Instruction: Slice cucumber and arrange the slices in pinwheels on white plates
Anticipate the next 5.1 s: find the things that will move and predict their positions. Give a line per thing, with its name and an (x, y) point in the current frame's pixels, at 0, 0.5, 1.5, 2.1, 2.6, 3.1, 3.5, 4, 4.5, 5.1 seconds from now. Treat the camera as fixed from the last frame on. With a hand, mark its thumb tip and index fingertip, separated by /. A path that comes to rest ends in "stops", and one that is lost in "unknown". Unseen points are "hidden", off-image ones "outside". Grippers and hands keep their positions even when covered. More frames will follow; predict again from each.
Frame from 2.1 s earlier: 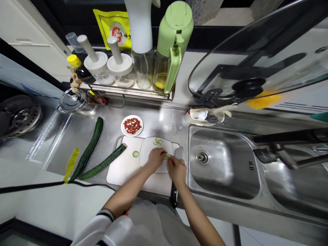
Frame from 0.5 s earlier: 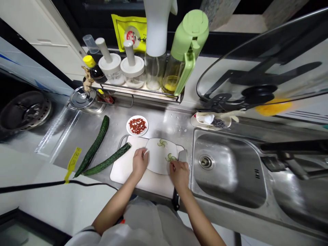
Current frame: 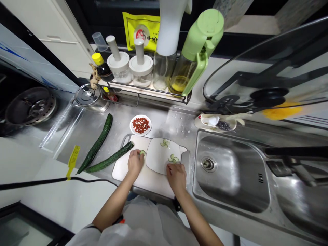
thin cucumber slice: (142, 153) (143, 153) (162, 163) (163, 166) (163, 164) (161, 166) (161, 166) stops
left hand: (141, 154)/(141, 152) (141, 154)/(142, 154) (160, 163)/(161, 164) (163, 163)/(162, 164) (161, 162)/(162, 160) (160, 163)/(162, 161) (160, 163)/(160, 164) (159, 164)/(160, 164) (141, 154)/(140, 151) (140, 154)/(141, 154)
right hand: (170, 166)/(167, 167) (170, 167)/(167, 167) (165, 164)/(162, 163) (166, 168)/(164, 167) (166, 168)/(164, 168) (164, 169)/(162, 169) stops

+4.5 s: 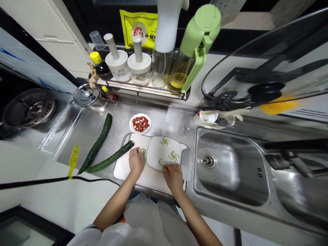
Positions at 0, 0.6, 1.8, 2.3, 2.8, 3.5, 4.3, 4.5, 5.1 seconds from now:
thin cucumber slice: (142, 152) (143, 152) (161, 162) (163, 162) (161, 164) stops
left hand: (142, 152)/(141, 149) (140, 153)/(141, 152) (162, 157)/(161, 164) (160, 161)/(159, 159) (157, 165)/(159, 165) (157, 164)/(159, 164) (151, 159)/(153, 158) (142, 154)/(142, 149) (140, 154)/(142, 152)

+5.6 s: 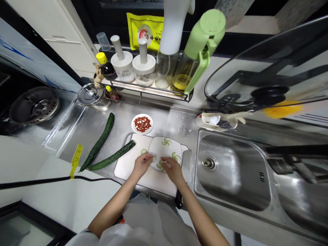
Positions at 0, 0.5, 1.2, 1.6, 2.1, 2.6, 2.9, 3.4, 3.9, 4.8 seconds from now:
thin cucumber slice: (154, 159) (160, 161) (162, 159) (158, 155) (154, 150) stops
thin cucumber slice: (144, 152) (144, 152) (144, 152) hidden hidden hidden hidden hidden (144, 153) (154, 158)
left hand: (152, 158)/(153, 158) (160, 159)/(160, 163) (161, 159)/(160, 156) (155, 155)/(155, 155) (149, 151)/(151, 150) (149, 151)/(151, 149) (149, 151)/(151, 149) (148, 151)/(150, 149) (143, 154)/(142, 151) (154, 159)/(154, 159)
right hand: (163, 162)/(161, 160) (163, 162)/(162, 163) (165, 161)/(163, 162) (162, 155)/(161, 156) (158, 150)/(158, 150) (159, 150)/(158, 151) (159, 155)/(157, 152) (159, 156)/(157, 151) (161, 161)/(159, 156) (157, 159)/(155, 159)

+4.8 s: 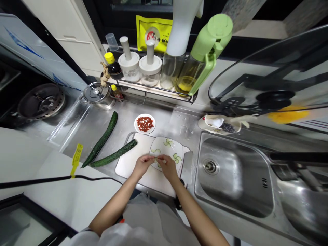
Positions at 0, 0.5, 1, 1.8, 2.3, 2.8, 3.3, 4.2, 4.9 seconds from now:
thin cucumber slice: (156, 158) (157, 159) (157, 154) (156, 151) stops
left hand: (156, 159)/(155, 159) (158, 157)/(157, 155) (157, 151)/(156, 151) (154, 147)/(155, 148) (154, 147)/(155, 147) (154, 147)/(155, 147) (154, 146)/(155, 146) (141, 131)/(143, 131) (148, 139)/(150, 138)
right hand: (158, 159)/(157, 158) (159, 161)/(158, 162) (158, 157)/(158, 157) (159, 154)/(156, 153) (159, 153)/(156, 153) (159, 154)/(156, 153) (159, 155)/(157, 154) (166, 164)/(164, 162) (166, 162)/(164, 162)

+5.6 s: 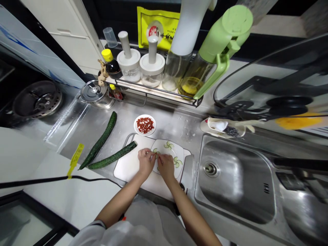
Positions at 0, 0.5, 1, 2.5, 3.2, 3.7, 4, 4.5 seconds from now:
small white dish of red berries: (145, 125) (145, 125) (145, 125) (143, 125) (134, 138) stops
cucumber with a cut end: (114, 158) (114, 158) (114, 158) (110, 166) stops
left hand: (154, 155)/(155, 154) (154, 155)/(155, 153) (141, 154)/(140, 147) (127, 165)/(130, 156) (127, 165)/(130, 156) (128, 152)/(129, 148) (130, 146)/(129, 145) (132, 147)/(133, 148)
right hand: (160, 158)/(157, 154) (159, 157)/(156, 153) (160, 157)/(157, 153) (151, 127)/(154, 127) (144, 135)/(145, 135) (147, 134)/(146, 137) (153, 148)/(150, 151) (163, 164)/(160, 166)

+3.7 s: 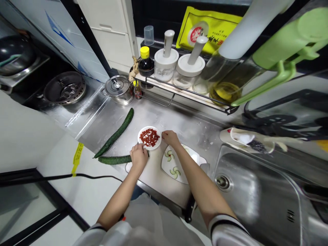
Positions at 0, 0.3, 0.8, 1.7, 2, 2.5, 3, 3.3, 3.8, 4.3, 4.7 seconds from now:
left hand: (143, 150)/(144, 146) (145, 144)/(144, 143) (148, 146)/(148, 146) (183, 149)/(183, 151) (183, 149)/(183, 151) (182, 149)/(183, 150) (170, 152)/(173, 151) (150, 146)/(150, 146) (147, 143)/(148, 141) (147, 143)/(148, 143) (159, 149)/(160, 149)
right hand: (163, 135)/(163, 138) (170, 150)/(166, 153) (178, 168)/(174, 170) (189, 160)/(187, 151) (187, 159)/(185, 151) (188, 159)/(186, 151) (189, 163)/(187, 154) (186, 165)/(184, 158) (185, 168)/(181, 160) (185, 169)/(181, 162) (189, 173)/(186, 166)

